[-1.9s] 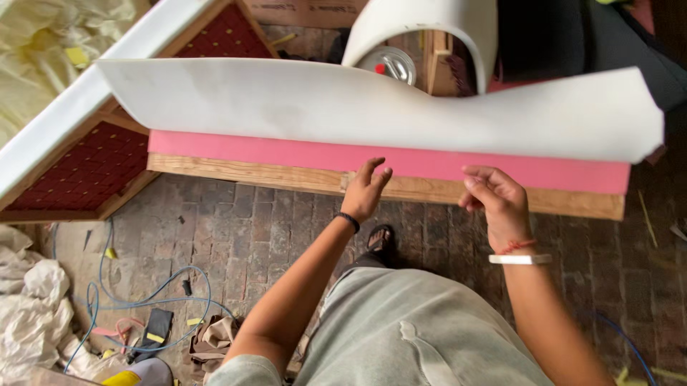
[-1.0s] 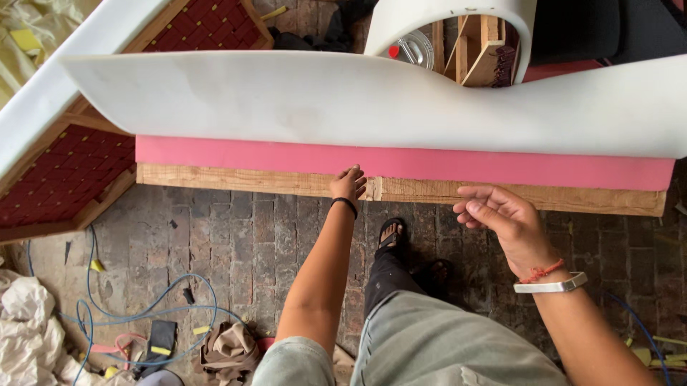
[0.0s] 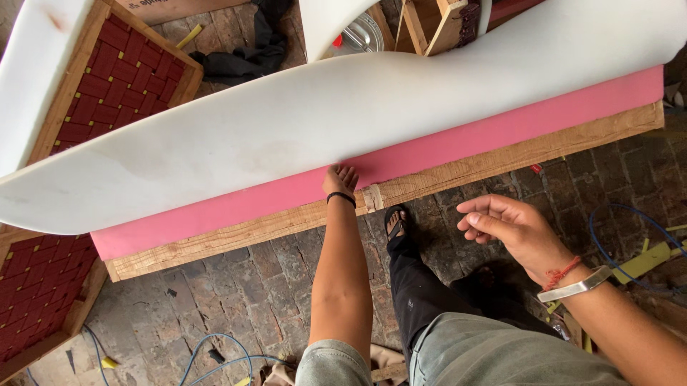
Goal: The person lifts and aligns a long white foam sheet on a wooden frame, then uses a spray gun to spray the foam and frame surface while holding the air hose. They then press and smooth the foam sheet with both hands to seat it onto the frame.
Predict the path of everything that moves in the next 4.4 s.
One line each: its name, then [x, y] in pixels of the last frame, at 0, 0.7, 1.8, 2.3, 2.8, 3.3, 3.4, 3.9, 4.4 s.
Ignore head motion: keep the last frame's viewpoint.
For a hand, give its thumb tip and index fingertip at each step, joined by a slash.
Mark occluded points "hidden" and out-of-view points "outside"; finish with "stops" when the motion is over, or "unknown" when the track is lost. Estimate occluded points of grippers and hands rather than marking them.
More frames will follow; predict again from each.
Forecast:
left hand: [334, 156]/[342, 155] [381, 218]/[363, 215] [459, 225]/[447, 193] outside outside outside outside outside outside
right hand: [475, 218]/[462, 213] [488, 218]/[473, 214] [670, 221]/[660, 189] outside unknown

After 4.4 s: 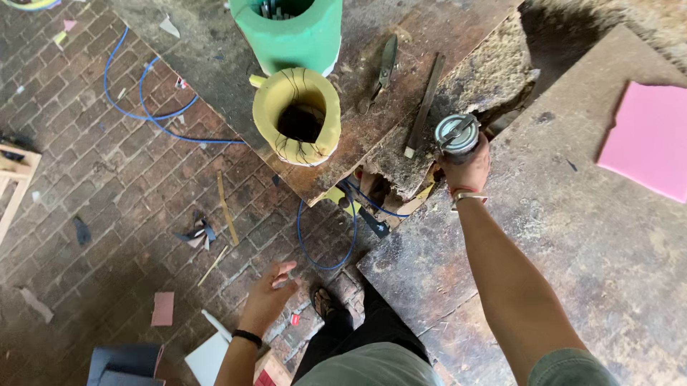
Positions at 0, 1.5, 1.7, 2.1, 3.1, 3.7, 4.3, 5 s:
metal spray gun with cup: [457, 140] outside outside outside outside outside outside outside
blue air hose: [302, 241] outside outside outside outside outside outside outside
left hand: [297, 283]/[293, 266] outside outside outside outside outside outside outside
right hand: [434, 151]/[483, 123] outside outside outside outside outside outside outside

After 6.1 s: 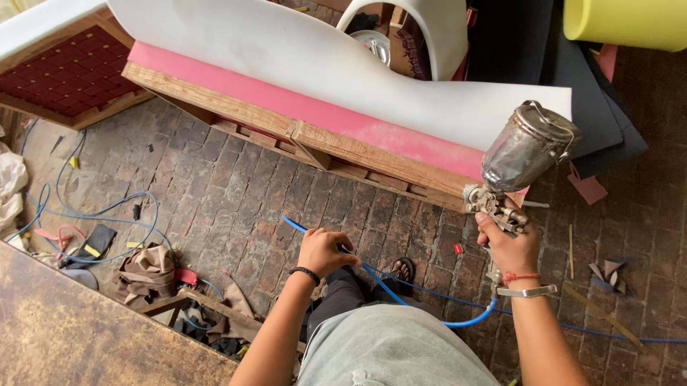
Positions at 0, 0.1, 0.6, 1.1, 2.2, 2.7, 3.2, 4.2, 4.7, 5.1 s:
metal spray gun with cup: [510, 172] [521, 181] [594, 237] [637, 261] [611, 268] [579, 245] [566, 238] [617, 269] [540, 207] [506, 191]
blue air hose: [381, 284] [383, 285] [406, 300] [416, 307] [413, 300] [407, 296] [401, 298] [414, 306] [389, 294] [362, 286]
left hand: [358, 264]/[346, 252] [363, 267]/[352, 254] [385, 268]/[378, 252] [396, 271]/[385, 252] [396, 272]/[388, 254] [391, 268]/[384, 250] [384, 272]/[376, 256] [399, 278]/[390, 260] [369, 268]/[361, 254] [345, 268]/[335, 252]
right hand: [480, 213]/[485, 198] [490, 221]/[498, 208] [541, 267]/[547, 263] [573, 280]/[580, 278] [556, 292]/[566, 285] [532, 276]/[535, 272] [524, 272]/[529, 266] [561, 292]/[565, 288] [502, 247]/[506, 243] [472, 231]/[476, 227]

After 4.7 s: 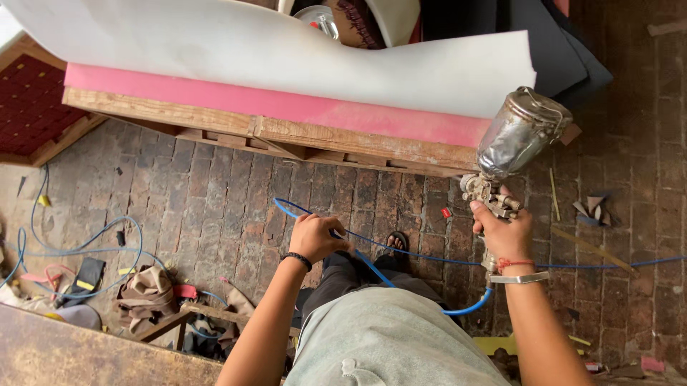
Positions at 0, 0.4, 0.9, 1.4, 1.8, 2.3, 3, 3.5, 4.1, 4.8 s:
metal spray gun with cup: [502, 157] [467, 147] [426, 136] [372, 110] [349, 99] [326, 98] [256, 122] [224, 136] [230, 141] [263, 169]
blue air hose: [374, 269] [346, 267] [307, 258] [283, 251] [258, 235] [217, 209] [153, 211] [129, 211] [146, 210] [153, 216]
left hand: [350, 248]/[339, 236] [326, 253]/[314, 239] [285, 236]/[275, 223] [253, 233]/[244, 218] [227, 218]/[218, 207] [192, 187]/[185, 174] [133, 181]/[138, 167] [111, 187]/[118, 174] [130, 186]/[140, 172] [141, 192]/[149, 177]
right hand: [473, 203]/[476, 199] [441, 193]/[445, 188] [397, 184]/[401, 179] [350, 161]/[357, 146] [330, 148]/[335, 134] [303, 137]/[310, 122] [233, 157]/[240, 153] [202, 170]/[209, 167] [208, 176]/[214, 173] [235, 200]/[245, 195]

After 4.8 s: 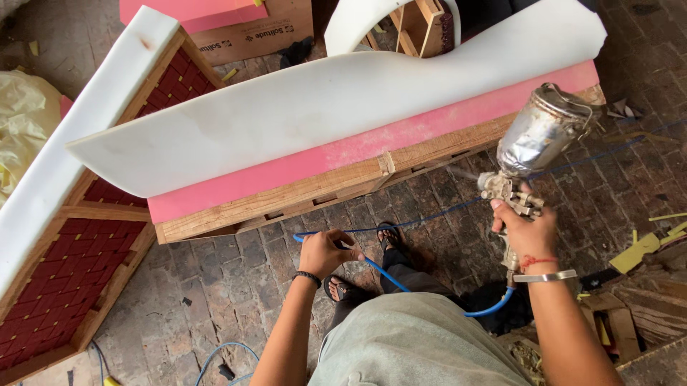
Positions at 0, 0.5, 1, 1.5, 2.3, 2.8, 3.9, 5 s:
metal spray gun with cup: [521, 157] [511, 165] [491, 170] [480, 179] [549, 165] [573, 155] [636, 152] outside
blue air hose: [386, 276] [390, 277] [384, 282] [377, 289] [418, 282] [447, 272] [475, 269] [511, 251]
left hand: [363, 258]/[348, 244] [367, 257]/[351, 244] [362, 264]/[346, 250] [354, 274]/[338, 258] [399, 265]/[385, 247] [426, 256]/[409, 241] [448, 246]/[428, 233] [477, 230]/[457, 219]
right hand: [495, 202]/[500, 194] [485, 213]/[490, 204] [470, 217]/[472, 211] [461, 224]/[464, 214] [525, 210]/[533, 196] [553, 198]/[553, 192] [596, 198]/[601, 190] [662, 179]/[681, 171]

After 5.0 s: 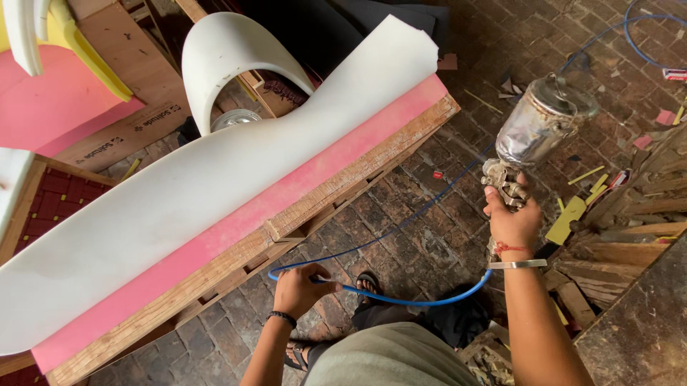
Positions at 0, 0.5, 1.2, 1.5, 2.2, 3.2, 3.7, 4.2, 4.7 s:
metal spray gun with cup: [523, 146] [437, 158] [213, 223] [199, 239] [183, 247] [37, 363] outside outside outside
blue air hose: [381, 298] [355, 315] outside outside outside outside outside outside outside
left hand: [341, 288]/[325, 279] [313, 299]/[300, 290] outside outside outside outside outside outside outside
right hand: [487, 189]/[503, 175] [422, 207]/[424, 194] [224, 276]/[222, 261] [208, 290]/[210, 280] [193, 294]/[194, 284] outside outside outside outside

